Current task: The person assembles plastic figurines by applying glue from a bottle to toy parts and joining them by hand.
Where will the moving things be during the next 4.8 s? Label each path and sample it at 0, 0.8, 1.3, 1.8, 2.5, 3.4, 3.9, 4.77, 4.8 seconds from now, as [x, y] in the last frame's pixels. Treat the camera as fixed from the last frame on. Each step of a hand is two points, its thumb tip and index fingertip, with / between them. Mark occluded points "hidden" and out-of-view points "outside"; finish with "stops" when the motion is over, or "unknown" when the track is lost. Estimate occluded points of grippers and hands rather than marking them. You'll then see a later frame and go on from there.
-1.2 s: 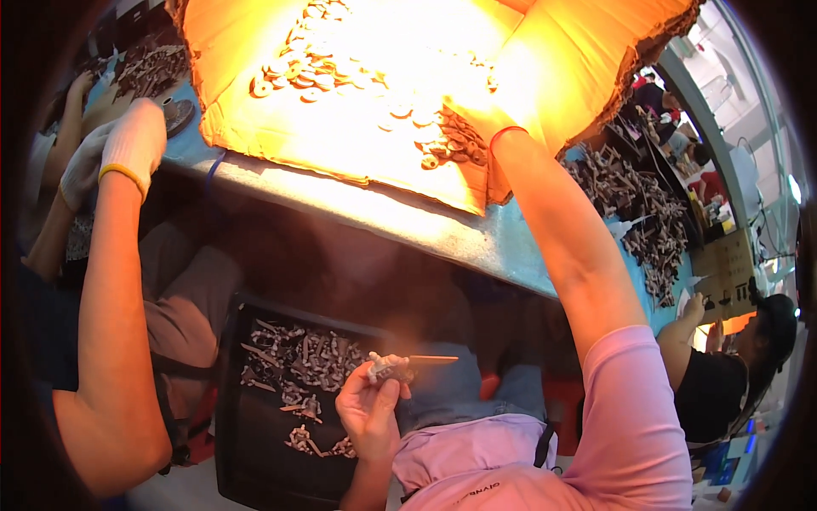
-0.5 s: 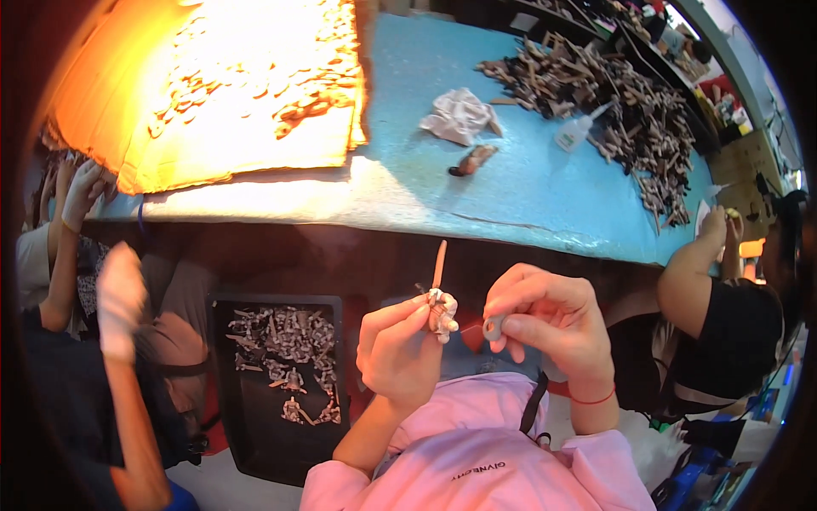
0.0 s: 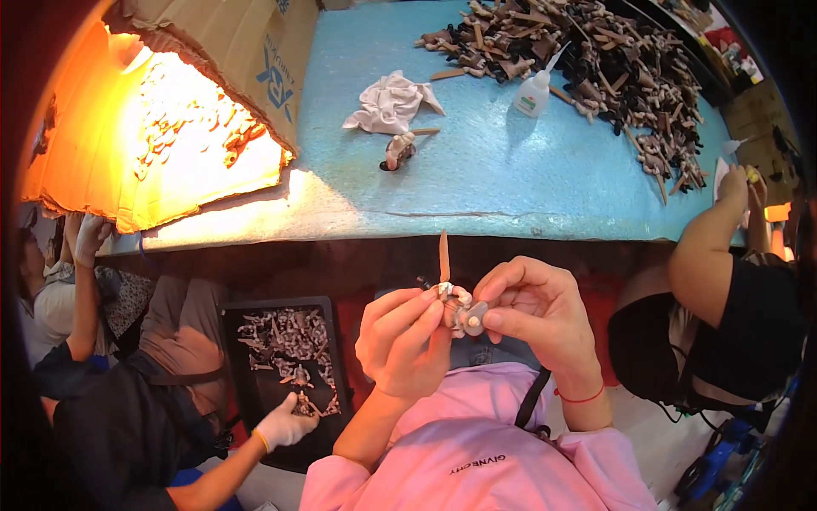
plastic figurine with a tan sword: [454, 310] [455, 300] [461, 297] [462, 303] [479, 318] [478, 311] [468, 293] [502, 313] [502, 314]
small gray plastic collar piece: [474, 317] [473, 311] [476, 315] [473, 323] [486, 336] [484, 331] [446, 303] [478, 314] [479, 314]
left hand: [442, 311]/[436, 306] [434, 304]/[443, 294] [455, 326]/[446, 285] [458, 329]/[450, 291] [467, 344]/[472, 306] [464, 341]/[473, 293] [433, 306]/[461, 258] [451, 299]/[506, 298] [451, 302]/[507, 302]
right hand: [485, 320]/[481, 296] [481, 309]/[485, 293] [484, 320]/[489, 300] [484, 331]/[490, 315] [499, 338]/[497, 273] [495, 334]/[510, 204] [500, 310]/[508, 254] [500, 334]/[527, 308] [501, 334]/[528, 308]

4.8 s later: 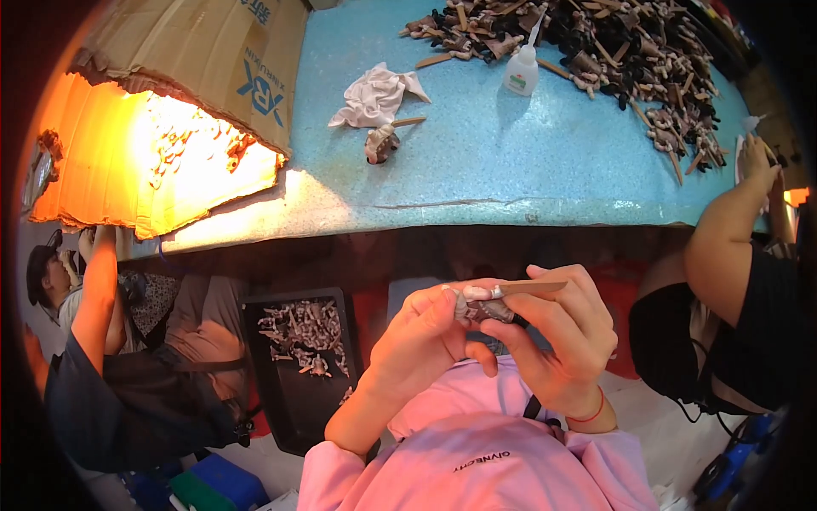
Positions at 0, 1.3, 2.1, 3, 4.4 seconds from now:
plastic figurine with a tan sword: [485, 307] [477, 304] [489, 295] [507, 278] [518, 307]
small gray plastic collar piece: [461, 307] [470, 324] [481, 314] [500, 297] [493, 292]
left hand: [429, 294]/[494, 293] [494, 344]/[472, 285] [494, 315]/[485, 277] [513, 306]/[505, 258] [445, 278]/[518, 280]
right hand: [487, 327]/[511, 301] [484, 330]/[512, 212] [499, 314]/[551, 190] [514, 297]/[562, 177] [525, 380]/[474, 277]

